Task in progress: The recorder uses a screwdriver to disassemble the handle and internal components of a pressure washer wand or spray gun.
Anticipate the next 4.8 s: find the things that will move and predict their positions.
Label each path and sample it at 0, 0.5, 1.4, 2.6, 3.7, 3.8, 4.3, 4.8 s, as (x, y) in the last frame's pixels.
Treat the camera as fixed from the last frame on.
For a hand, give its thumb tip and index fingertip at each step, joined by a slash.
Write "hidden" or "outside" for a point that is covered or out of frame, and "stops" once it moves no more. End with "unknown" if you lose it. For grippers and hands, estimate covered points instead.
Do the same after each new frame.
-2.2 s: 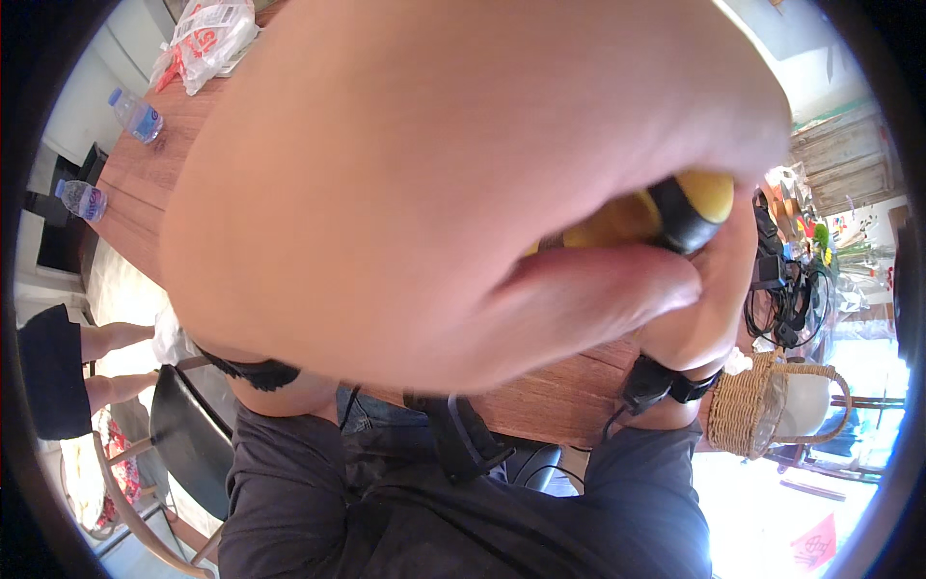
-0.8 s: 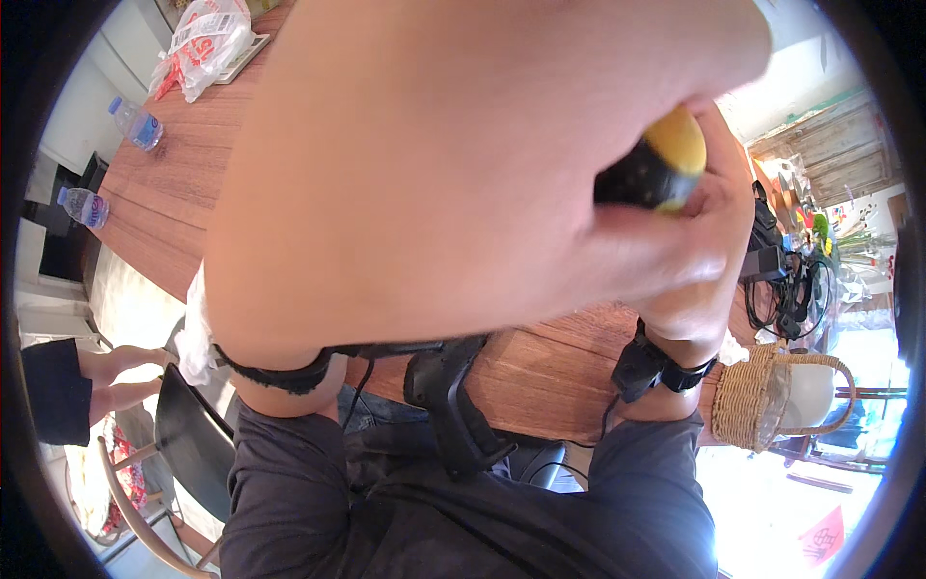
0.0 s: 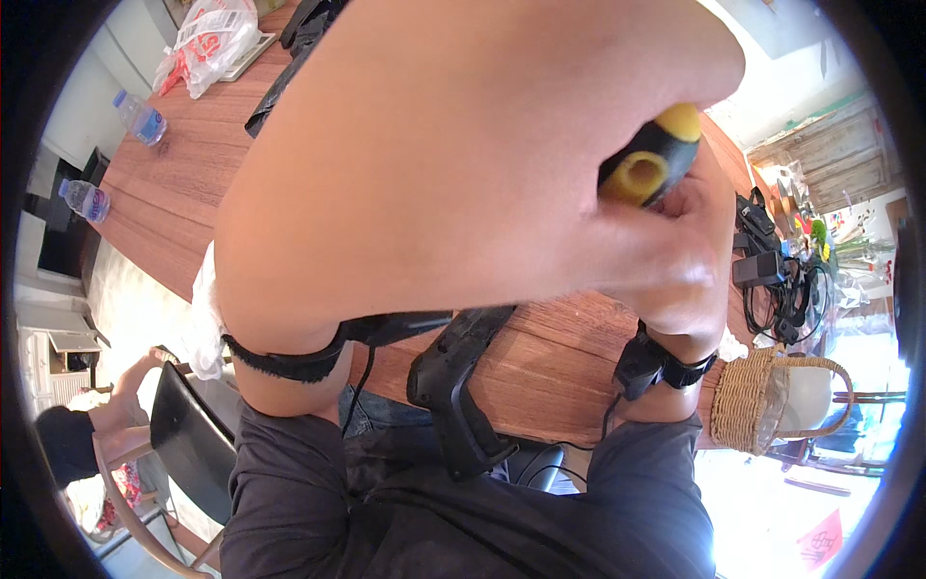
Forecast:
yellow and black screwdriver: (648, 159) (607, 178) (616, 90) (605, 37) (652, 204) (644, 223) (693, 325) (671, 285)
black pressure washer spray gun: (451, 362) (451, 362) (451, 362) (439, 358) (496, 310) (496, 309) (641, 190) (637, 405)
left hand: (587, 150)/(633, 30) (483, 117)/outside (434, 155)/outside (265, 140)/(243, 43) (610, 278)/(690, 134) (611, 267)/(690, 104) (657, 385)/(733, 331) (659, 341)/(716, 260)
right hand: (569, 256)/(593, 100) (587, 214)/(594, 95) (537, 264)/(519, 228) (509, 287)/(518, 279) (533, 269)/(530, 245) (530, 270)/(526, 244) (540, 264)/(541, 253) (604, 354)/(607, 228)

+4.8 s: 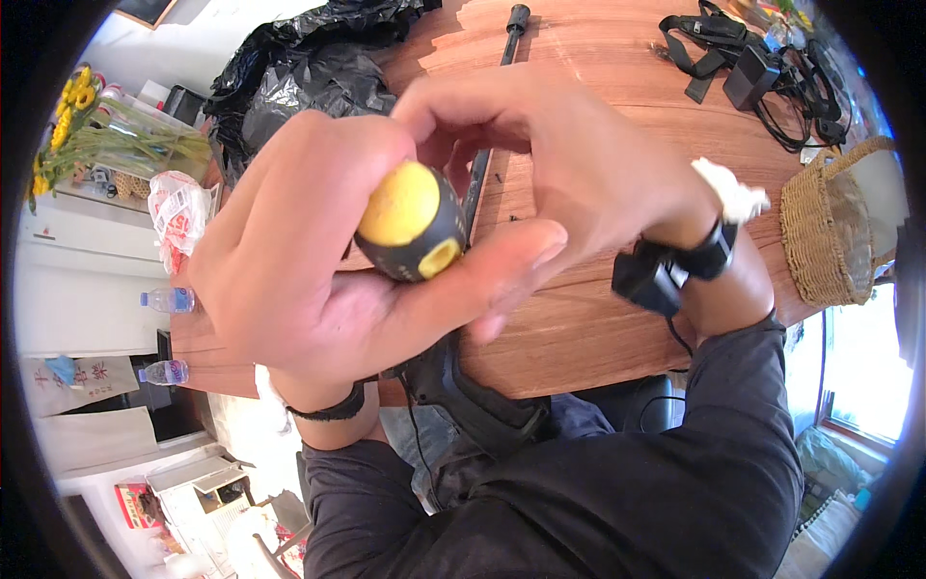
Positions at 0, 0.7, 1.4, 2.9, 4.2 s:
yellow and black screwdriver: (412, 221) (443, 196) (422, 207) (334, 312) (359, 234)
left hand: (517, 265)/(419, 158) (548, 271)/(438, 82) (502, 249)/(430, 83) (389, 404)/(362, 281) (382, 347)/(319, 93)
right hand: (481, 307)/(393, 196) (447, 278)/(354, 85) (457, 315)/(389, 84) (376, 354)/(373, 276) (423, 268)/(382, 186)

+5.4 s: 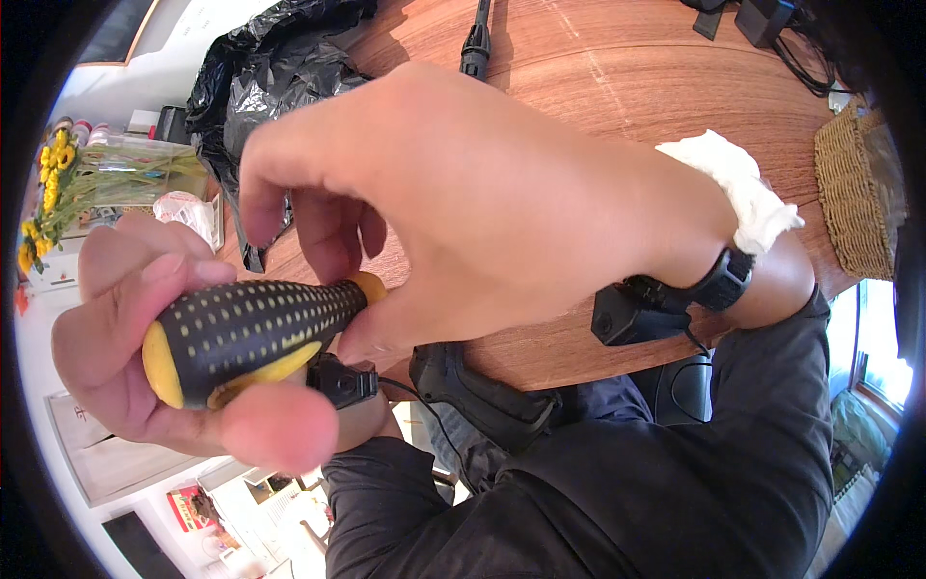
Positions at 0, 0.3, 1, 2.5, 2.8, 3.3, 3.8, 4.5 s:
yellow and black screwdriver: (263, 333) (270, 317) (268, 257) (229, 275) (283, 324) (356, 336) stops
black pressure washer spray gun: (446, 369) (446, 369) (446, 369) (446, 369) (446, 369) (446, 369) (431, 342) (448, 316)
left hand: (292, 491)/(153, 242) (245, 469)/(152, 243) (167, 414)/(131, 188) (95, 299)/(104, 278) (273, 365)/(235, 365) (387, 391)/(359, 391) (502, 415)/(515, 418) (531, 400)/(533, 416)
right hand: (375, 329)/(304, 244) (388, 333)/(311, 230) (367, 287)/(291, 191) (484, 263)/(466, 237) (483, 274)/(483, 259) (494, 258)/(495, 256) (488, 265)/(498, 264) (496, 261)/(498, 261)

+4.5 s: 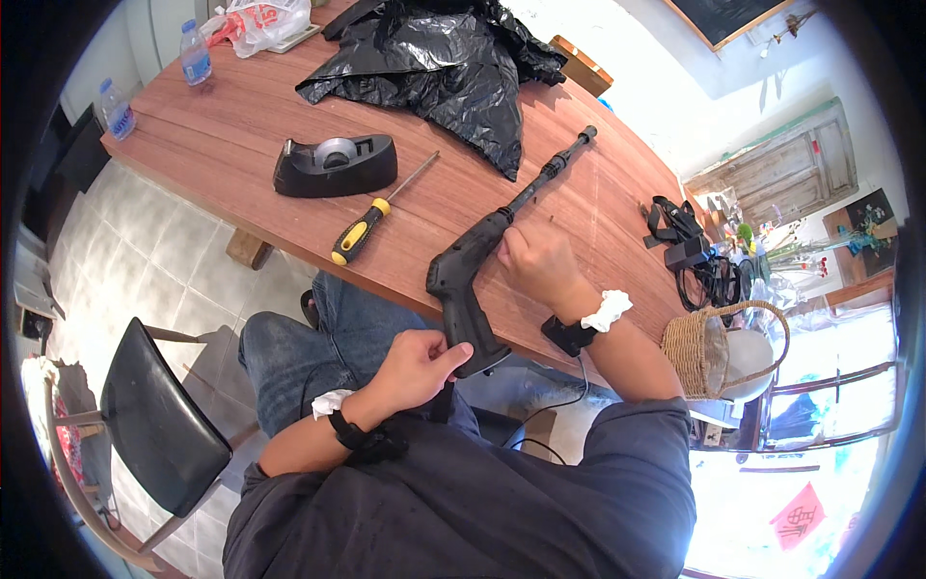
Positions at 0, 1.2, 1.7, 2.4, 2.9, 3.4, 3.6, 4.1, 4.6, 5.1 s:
black pressure washer spray gun: (475, 249) (448, 228) (439, 226) (433, 217) (445, 203) (452, 198) (452, 195) (418, 214) (413, 217) (433, 224)
left hand: (471, 348)/(447, 372) (441, 313)/(424, 345) (452, 341)/(441, 331) (429, 331)/(425, 320) (424, 332)/(393, 281) (433, 323)/(417, 271) (433, 319)/(415, 268) (420, 312)/(388, 262) (407, 313)/(380, 267) (415, 300)/(391, 256)
right hand: (505, 249)/(514, 247) (547, 223)/(550, 221) (469, 339)/(455, 303) (440, 334)/(414, 308) (439, 339)/(409, 316) (445, 335)/(415, 312) (445, 330)/(415, 305) (441, 316)/(445, 281) (438, 312)/(442, 287) (477, 274)/(464, 248)

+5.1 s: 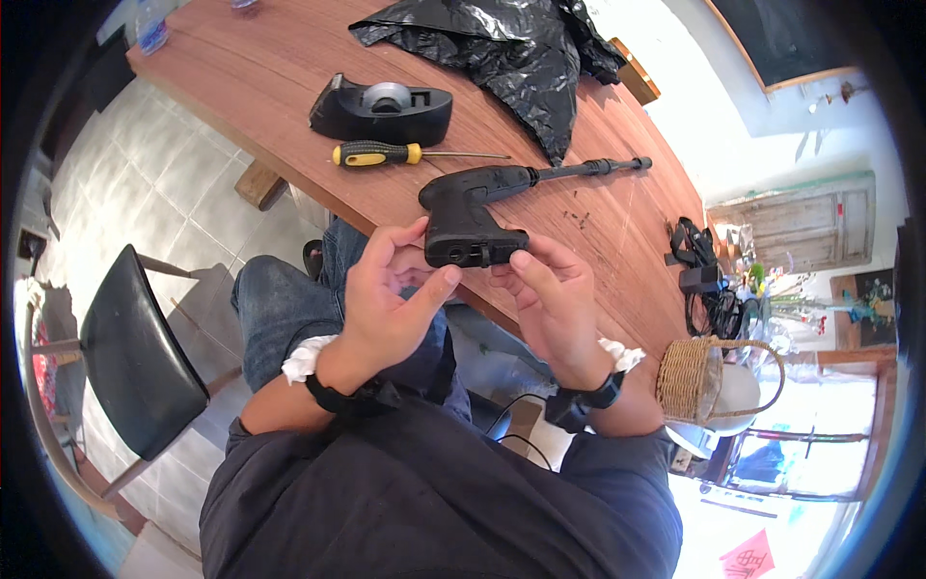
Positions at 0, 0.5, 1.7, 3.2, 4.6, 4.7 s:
yellow and black screwdriver: (405, 153) (405, 153) (405, 153) (405, 153) (404, 141) (412, 136)
black pressure washer spray gun: (475, 195) (505, 228) (501, 229) (525, 206) (493, 176) (493, 176)
left hand: (449, 274)/(429, 222) (465, 283)/(482, 220) (428, 266)/(502, 228) (439, 299)/(516, 263) (359, 154)/(374, 125) (359, 142)/(376, 112)
right hand: (521, 259)/(510, 228) (486, 265)/(530, 205) (454, 265)/(513, 197) (462, 312)/(513, 236) (485, 301)/(508, 263) (486, 300)/(506, 265)

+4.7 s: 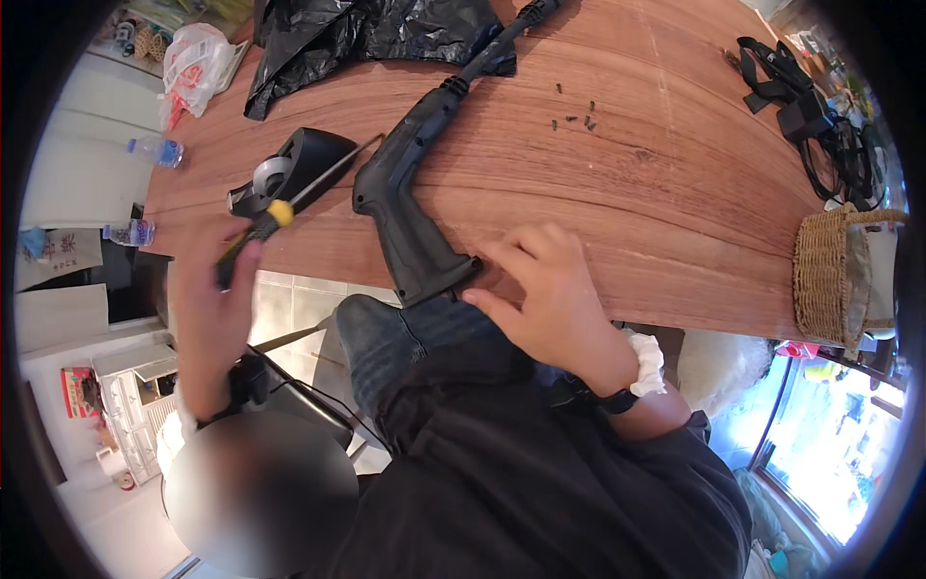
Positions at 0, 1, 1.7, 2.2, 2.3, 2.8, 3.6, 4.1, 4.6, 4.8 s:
yellow and black screwdriver: (278, 214) (379, 218) (488, 134) (548, 95) (587, 126) (437, 288) (560, 155) (539, 124) (471, 115) (445, 113)
black pressure washer spray gun: (402, 162) (434, 278) (406, 304) (368, 340) stops
left hand: (252, 253)/(242, 224) (391, 275)/(443, 116) (463, 221)/(450, 129) (431, 179)/(401, 126) (474, 236)/(443, 167) (574, 162)/(522, 65) (568, 226)/(424, 179) (612, 256)/(411, 138) (582, 118)/(384, 68) (430, 217)/(507, 123)
right hand: (475, 300)/(485, 245) (470, 294)/(476, 258) (493, 282)/(538, 158) (428, 286)/(509, 88) (444, 226)/(523, 84) (476, 213)/(496, 103) (435, 245)/(492, 49) (464, 213)/(510, 67) (456, 224)/(549, 64) (433, 260)/(508, 78)

